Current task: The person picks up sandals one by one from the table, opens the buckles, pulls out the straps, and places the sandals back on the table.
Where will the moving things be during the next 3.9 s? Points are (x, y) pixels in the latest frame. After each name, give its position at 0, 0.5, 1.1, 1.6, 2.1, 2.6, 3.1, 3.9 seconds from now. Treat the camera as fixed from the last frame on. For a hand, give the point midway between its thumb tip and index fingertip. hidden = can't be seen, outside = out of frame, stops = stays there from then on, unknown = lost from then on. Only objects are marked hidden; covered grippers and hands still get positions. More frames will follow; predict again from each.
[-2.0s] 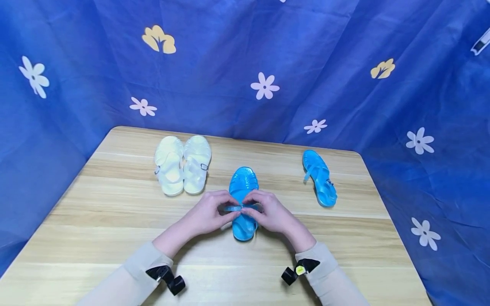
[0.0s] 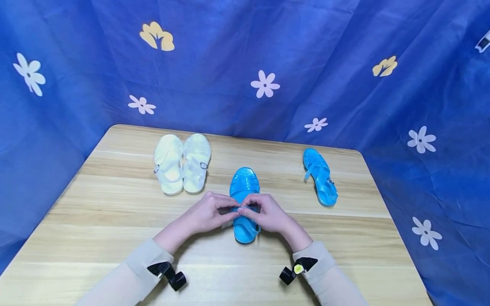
blue jelly sandal: (245, 202) (245, 202) (246, 202) (247, 200) (253, 194) (261, 187) (271, 181) (286, 176)
left hand: (228, 213) (225, 212) (223, 209) (224, 205) (231, 197) (241, 189) (252, 181) (267, 176)
right hand: (227, 212) (235, 210) (248, 198) (270, 189) (282, 183) (295, 177) (308, 172) (326, 167)

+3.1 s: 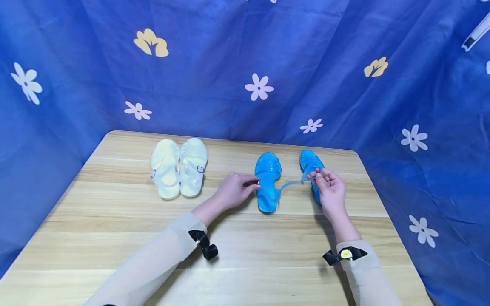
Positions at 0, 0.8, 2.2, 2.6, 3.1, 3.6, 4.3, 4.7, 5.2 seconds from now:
blue jelly sandal: (267, 182) (282, 177) (289, 176) stops
left hand: (248, 183) (264, 177) (262, 178) (246, 175) (221, 169) (198, 164) (173, 157) (171, 156) (174, 159)
right hand: (304, 172) (321, 168) (333, 168) (321, 162) (292, 161) (270, 162) (232, 169) (210, 174) (187, 179)

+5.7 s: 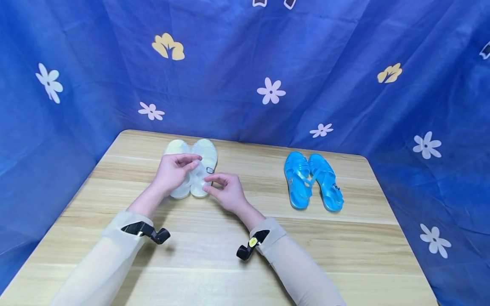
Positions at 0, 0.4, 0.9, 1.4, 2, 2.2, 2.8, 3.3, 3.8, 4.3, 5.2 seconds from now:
white translucent jelly sandal: (203, 168) (204, 170) (216, 177) (232, 190) (246, 202) (250, 205) (252, 209) (251, 208) stops
left hand: (187, 160) (190, 158) (203, 165) (218, 176) (232, 191) (234, 195) (235, 202) (245, 212) (242, 215) stops
right hand: (190, 183) (195, 185) (210, 194) (223, 207) (236, 222) (239, 227) (250, 226) (246, 214) stops

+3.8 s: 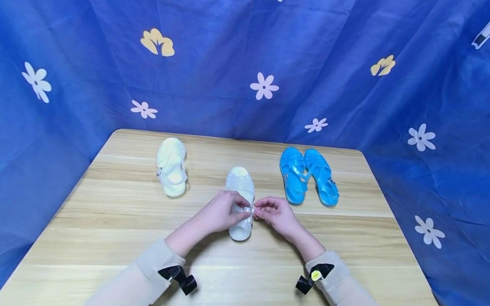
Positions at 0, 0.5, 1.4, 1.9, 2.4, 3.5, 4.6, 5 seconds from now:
left hand: (237, 212) (236, 213) (237, 212) (239, 211) (239, 212) (230, 207) (225, 208) (221, 205)

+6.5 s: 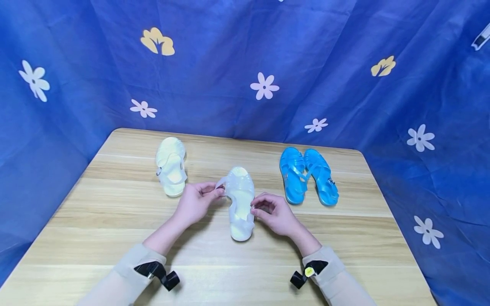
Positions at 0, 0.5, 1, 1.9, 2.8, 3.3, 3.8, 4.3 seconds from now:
white translucent jelly sandal: (241, 203) (243, 200) (252, 186) (267, 174) stops
left hand: (210, 190) (211, 173) (216, 159) (229, 151) (219, 164) (200, 163) (168, 156) (144, 153)
right hand: (238, 210) (242, 205) (250, 191) (267, 176) (265, 174) (246, 176) (219, 179) (193, 178)

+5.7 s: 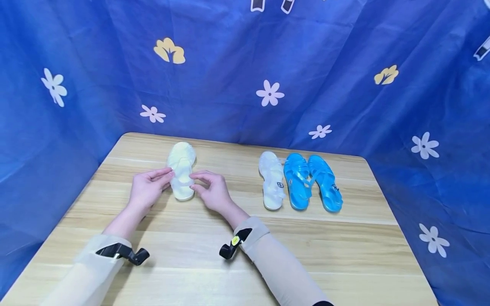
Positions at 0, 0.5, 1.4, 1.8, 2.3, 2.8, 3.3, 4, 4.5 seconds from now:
white translucent jelly sandal: (181, 172) (197, 174) (225, 182) (233, 188) (238, 196) stops
left hand: (158, 171) (176, 173) (203, 182) (211, 188) (217, 197) (214, 202) stops
right hand: (176, 182) (194, 184) (221, 196) (228, 203) (234, 213) (238, 208) (216, 199) (219, 203) (218, 203)

